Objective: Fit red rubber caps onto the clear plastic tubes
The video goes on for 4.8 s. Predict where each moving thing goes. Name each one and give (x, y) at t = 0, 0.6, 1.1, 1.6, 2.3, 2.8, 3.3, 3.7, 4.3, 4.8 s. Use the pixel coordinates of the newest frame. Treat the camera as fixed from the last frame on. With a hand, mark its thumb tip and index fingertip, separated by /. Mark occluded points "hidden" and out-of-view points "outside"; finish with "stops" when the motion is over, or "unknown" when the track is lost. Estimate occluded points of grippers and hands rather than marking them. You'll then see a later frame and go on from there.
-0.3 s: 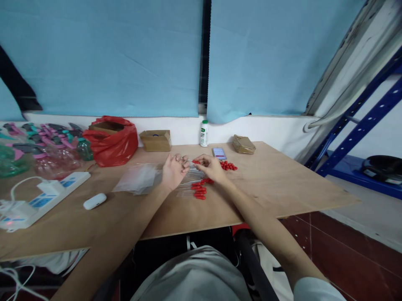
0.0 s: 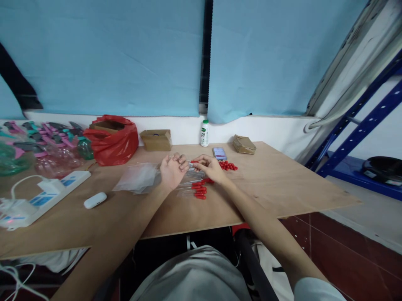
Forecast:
red rubber cap: (195, 161) (196, 163) (195, 164) (195, 164) (196, 167) (204, 175) (203, 179) (202, 181) (202, 181) hidden
clear plastic tube: (185, 162) (186, 164) (186, 164) (186, 165) (188, 168) (196, 175) (194, 179) (194, 180) hidden hidden
left hand: (171, 152)/(176, 163) (172, 153)/(178, 164) (175, 155)/(179, 163) (174, 155)/(177, 165) (178, 158)/(180, 167) (190, 174)/(193, 174) (193, 179)/(194, 178) (193, 178)/(195, 179) (194, 176)/(192, 176) (192, 172)/(195, 172)
right hand: (193, 165)/(194, 162) (193, 166)/(195, 165) (193, 167)/(194, 166) (193, 166)/(193, 164) (194, 170)/(196, 168) (205, 175)/(204, 176) (203, 182)/(205, 181) (201, 172)/(206, 175) (214, 160)/(211, 156) (201, 162)/(200, 161)

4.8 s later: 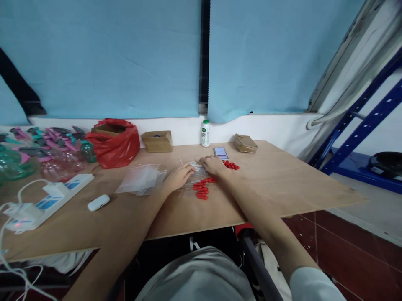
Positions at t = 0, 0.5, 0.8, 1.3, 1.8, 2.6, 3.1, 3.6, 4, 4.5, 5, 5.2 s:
red rubber cap: hidden hidden hidden (212, 159) (213, 154) (210, 154) (199, 158) (197, 158) (197, 158) (196, 160) stops
left hand: (193, 172)/(196, 173) (192, 171)/(195, 172) (193, 171)/(195, 171) (192, 171)/(195, 171) (193, 171)/(195, 171) (192, 169)/(193, 168) (192, 165)/(192, 165) stops
right hand: (202, 162)/(200, 161) (205, 163)/(205, 161) (208, 161)/(207, 159) (215, 160)/(210, 163) (215, 156)/(211, 156) (214, 156)/(208, 154) (199, 157)/(201, 160) (196, 160)/(196, 158) (195, 160)/(196, 159) (195, 162)/(197, 162) stops

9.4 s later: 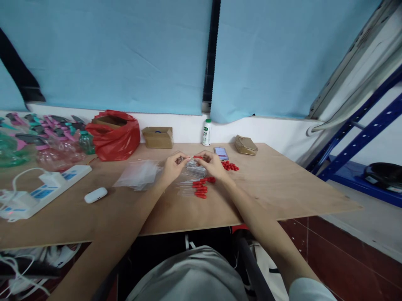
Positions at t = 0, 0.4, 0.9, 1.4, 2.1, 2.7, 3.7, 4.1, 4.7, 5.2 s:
left hand: (189, 159)/(189, 159) (191, 160)/(190, 160) (191, 158)/(191, 159) (191, 160)/(191, 161) (178, 148)/(186, 155) (180, 151)/(181, 157) (171, 147)/(180, 156) (168, 148)/(173, 157) stops

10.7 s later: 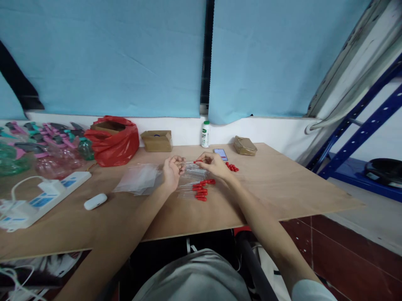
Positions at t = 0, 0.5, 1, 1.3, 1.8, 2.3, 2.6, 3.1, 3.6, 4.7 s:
red rubber cap: (197, 162) (203, 174) (198, 182) (199, 184) hidden hidden hidden hidden hidden hidden
clear plastic tube: (188, 162) (194, 176) (191, 181) (191, 184) hidden hidden hidden hidden hidden hidden
red rubber cap: hidden hidden hidden hidden hidden hidden (215, 160) (206, 158) (199, 158) (196, 161)
left hand: (173, 156)/(179, 161) (192, 178)/(195, 179) (192, 180)/(193, 180) (192, 180)/(193, 180) (191, 170)/(192, 171) (191, 169)/(193, 170) (191, 169)/(193, 169) (191, 167)/(194, 168) (190, 163)/(192, 163) (191, 162)/(192, 166)
right hand: (196, 163)/(197, 163) (205, 176)/(203, 175) (200, 187)/(200, 183) (199, 182)/(202, 180) (213, 160)/(211, 159) (214, 163)/(209, 162) (214, 164)/(212, 162) (209, 155)/(208, 154) (200, 160)/(197, 158) (195, 162)/(196, 162)

